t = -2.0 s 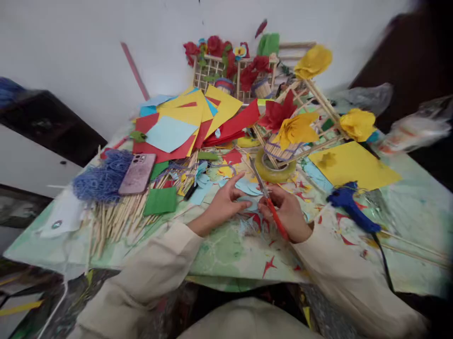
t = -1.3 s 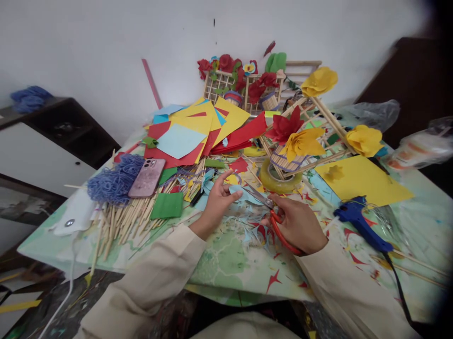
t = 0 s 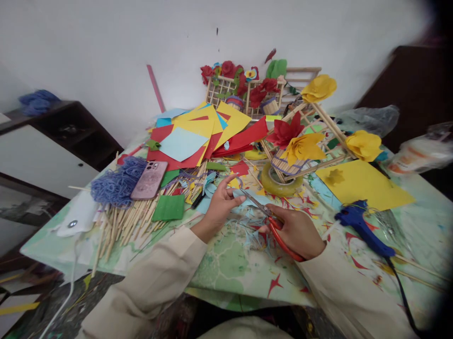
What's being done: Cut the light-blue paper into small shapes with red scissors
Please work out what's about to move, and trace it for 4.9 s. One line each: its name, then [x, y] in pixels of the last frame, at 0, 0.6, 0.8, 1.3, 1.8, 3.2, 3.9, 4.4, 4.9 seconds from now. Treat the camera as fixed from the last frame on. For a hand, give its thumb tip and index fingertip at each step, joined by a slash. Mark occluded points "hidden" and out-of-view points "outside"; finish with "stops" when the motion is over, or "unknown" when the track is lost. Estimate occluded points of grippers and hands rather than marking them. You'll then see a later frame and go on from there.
right hand: [266, 224]/[262, 211] [266, 223]/[264, 210] [266, 224]/[264, 212] [266, 224]/[263, 210] [267, 220]/[266, 209] [270, 220]/[270, 200] [265, 227]/[263, 207] [266, 226]/[264, 210] [267, 224]/[264, 211]

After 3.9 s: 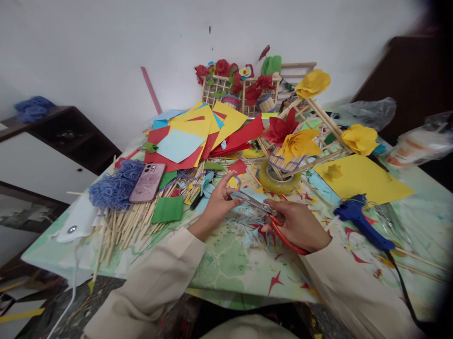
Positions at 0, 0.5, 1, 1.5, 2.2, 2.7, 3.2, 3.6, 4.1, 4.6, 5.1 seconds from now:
small light-blue paper piece: [237, 195] [236, 195] [236, 194] [237, 196] [238, 198] [237, 197] [238, 197] [238, 198] [239, 198] [240, 197] [256, 214]
left hand: [246, 200]/[234, 172] [247, 200]/[234, 171] [244, 196]/[232, 170] [246, 203]/[235, 171] [246, 206]/[239, 174] [244, 200]/[234, 171] [246, 204]/[236, 172] [246, 205]/[236, 172] [248, 205]/[238, 174] [247, 199]/[237, 173] [263, 231]/[257, 193]
right hand: [264, 225]/[261, 205] [265, 224]/[263, 208] [266, 222]/[263, 209] [266, 225]/[264, 207] [265, 226]/[263, 208] [266, 225]/[265, 207] [265, 225]/[264, 207] [266, 226]/[265, 209] [266, 224]/[263, 209] [267, 218]/[266, 205] [258, 221]/[252, 203]

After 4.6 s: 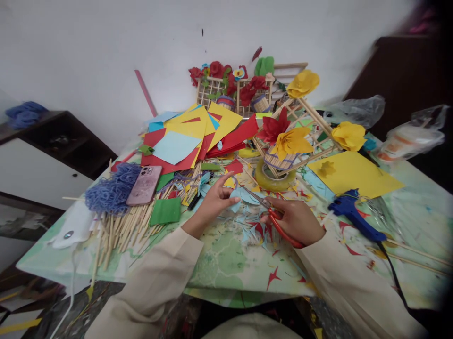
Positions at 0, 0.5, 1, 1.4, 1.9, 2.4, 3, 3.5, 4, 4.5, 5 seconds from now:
small light-blue paper piece: [236, 196] [253, 212] [250, 207] [235, 195] [233, 194] [233, 194] [232, 194] [231, 193] [234, 195] [233, 194] [236, 199]
left hand: [243, 197]/[233, 172] [259, 229]/[253, 191] [254, 212]/[244, 182] [242, 197]/[230, 173] [241, 198]/[230, 171] [241, 197]/[230, 171] [240, 198]/[230, 171] [238, 195]/[228, 169] [243, 201]/[232, 171] [241, 197]/[230, 169] [245, 205]/[235, 173]
right hand: [264, 215]/[263, 203] [254, 219]/[249, 202] [256, 212]/[253, 197] [265, 215]/[265, 196] [260, 222]/[259, 201] [259, 222]/[258, 203] [262, 220]/[259, 205] [262, 219]/[260, 205] [261, 223]/[259, 205] [263, 219]/[259, 206] [261, 224]/[260, 204]

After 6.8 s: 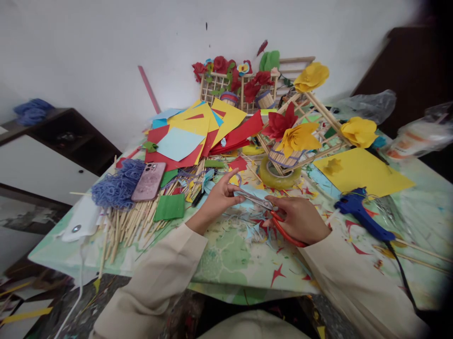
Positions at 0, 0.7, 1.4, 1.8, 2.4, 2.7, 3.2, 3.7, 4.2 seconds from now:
red-handled scissors: [270, 207] [270, 207] [270, 208] [270, 209] [274, 197] [277, 198] [278, 202] [267, 206] [267, 206]
small light-blue paper piece: [239, 194] [238, 192] [240, 194] [241, 196] [249, 195] [260, 204] [246, 192] [237, 190] [239, 191]
left hand: [248, 200]/[238, 169] [245, 194]/[234, 167] [247, 202]/[234, 167] [246, 204]/[236, 168] [251, 198]/[243, 180] [261, 213]/[258, 193] [252, 198]/[248, 192] [246, 194]/[241, 189] [249, 194]/[247, 192]
right hand: [265, 221]/[264, 199] [268, 218]/[267, 202] [271, 219]/[267, 206] [270, 220]/[268, 205] [261, 208]/[261, 194] [264, 206]/[265, 191] [270, 205]/[273, 190] [265, 214]/[266, 197] [265, 215]/[266, 197]

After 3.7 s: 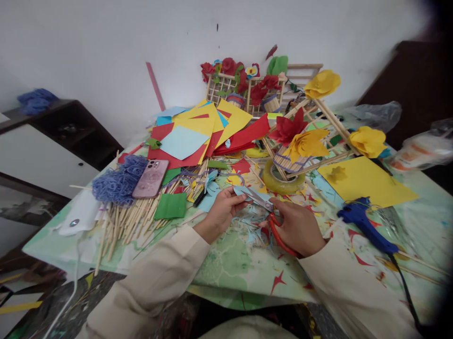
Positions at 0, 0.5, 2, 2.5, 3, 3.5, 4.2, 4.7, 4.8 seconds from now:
red-handled scissors: [270, 210] [270, 211] [271, 214] [269, 215] [270, 214] [280, 205] [285, 205] stops
small light-blue paper piece: [241, 193] [243, 194] [243, 196] [243, 198] [242, 197] [256, 204] [263, 219] [262, 210] [262, 210]
left hand: [250, 197]/[245, 191] [253, 197]/[251, 195] [248, 203]/[247, 202] [249, 207]/[250, 205] [249, 204]/[247, 204] [261, 210]/[255, 202] [269, 223]/[265, 224] [259, 208]/[256, 203] [257, 207]/[255, 202]

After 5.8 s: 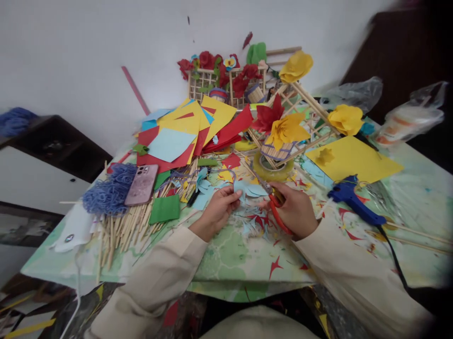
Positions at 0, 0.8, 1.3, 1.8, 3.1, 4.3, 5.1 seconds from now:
red-handled scissors: [270, 196] [260, 200] [261, 201] [261, 203] [266, 197] [262, 201] [262, 205]
small light-blue paper piece: [240, 188] [231, 187] stops
left hand: [245, 193]/[241, 191] [242, 191]/[237, 186] [241, 192]/[234, 184] [241, 192]/[232, 182] [235, 184]/[230, 174] [240, 191]/[233, 176] [239, 193]/[232, 171]
right hand: [263, 200]/[267, 185] [257, 211]/[258, 193] [257, 211]/[258, 193] [258, 212]/[256, 195] [262, 204]/[269, 189] [261, 211]/[259, 197] [260, 213]/[258, 197]

